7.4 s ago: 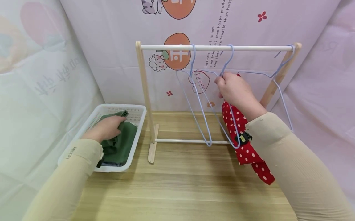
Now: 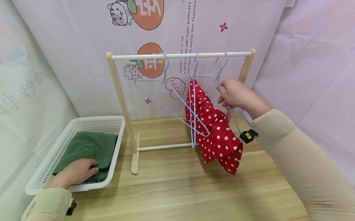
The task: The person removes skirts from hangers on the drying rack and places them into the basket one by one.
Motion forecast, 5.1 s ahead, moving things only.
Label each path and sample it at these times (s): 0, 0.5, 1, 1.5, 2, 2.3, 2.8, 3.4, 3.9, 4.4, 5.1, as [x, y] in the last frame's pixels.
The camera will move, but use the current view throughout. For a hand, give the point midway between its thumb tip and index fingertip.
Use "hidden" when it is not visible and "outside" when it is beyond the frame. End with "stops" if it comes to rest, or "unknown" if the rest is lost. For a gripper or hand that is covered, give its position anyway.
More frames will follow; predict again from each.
light blue wire hanger: [222, 100] [217, 102] [211, 102] [209, 103] [207, 103] [207, 103] [205, 103] stops
right hand: [220, 91] [214, 91] [209, 91] [207, 92] [205, 91] [204, 92] [203, 91] [201, 92] stops

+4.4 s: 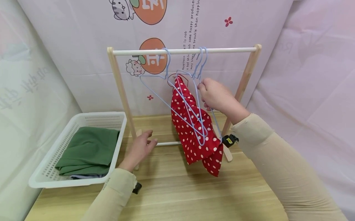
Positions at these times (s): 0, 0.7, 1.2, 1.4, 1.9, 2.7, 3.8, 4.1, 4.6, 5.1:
left hand: [158, 135] [170, 133] [175, 131] [176, 131] [181, 129] [176, 128] [175, 127] [177, 129] [176, 131] [175, 132]

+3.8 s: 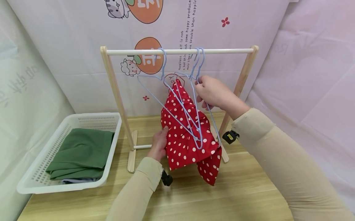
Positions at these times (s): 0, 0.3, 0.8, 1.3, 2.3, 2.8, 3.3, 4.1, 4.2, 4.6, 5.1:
red polka-dot skirt: [189, 132] [190, 134] [190, 135] [189, 136] [187, 136] [186, 136] [185, 136] [184, 135] stops
left hand: [172, 129] [173, 130] [172, 132] [171, 134] [167, 136] [165, 137] [163, 137] [160, 139] [160, 139] [158, 140] [156, 141]

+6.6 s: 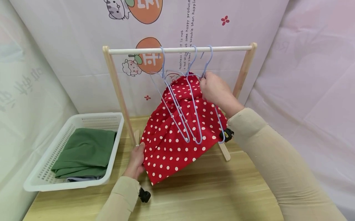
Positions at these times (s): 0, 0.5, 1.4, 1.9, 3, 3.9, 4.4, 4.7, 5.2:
red polka-dot skirt: [180, 130] [178, 130] [173, 130] [167, 132] [121, 150] [97, 147] [93, 136] [90, 139] [90, 139]
light blue wire hanger: [210, 102] [211, 102] [213, 102] [212, 102] [211, 103] [210, 103] [205, 103] [202, 103] [198, 103]
left hand: [149, 143] [140, 138] [129, 131] [119, 124] [82, 102] [73, 90] [67, 82] [67, 74] [75, 81]

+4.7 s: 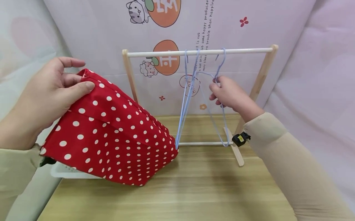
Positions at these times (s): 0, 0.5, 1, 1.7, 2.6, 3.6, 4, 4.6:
red polka-dot skirt: [111, 135] [110, 136] [112, 135] [113, 134] [116, 117] [88, 123] [71, 113] [76, 104]
light blue wire hanger: [216, 105] [213, 105] [208, 106] [206, 105] [209, 104] stops
left hand: [94, 76] [100, 82] [102, 79] [100, 80] [93, 58] [70, 58] [55, 51] [50, 40]
right hand: [216, 83] [214, 84] [209, 84] [206, 86] [207, 89] [211, 99] [209, 105] [210, 106]

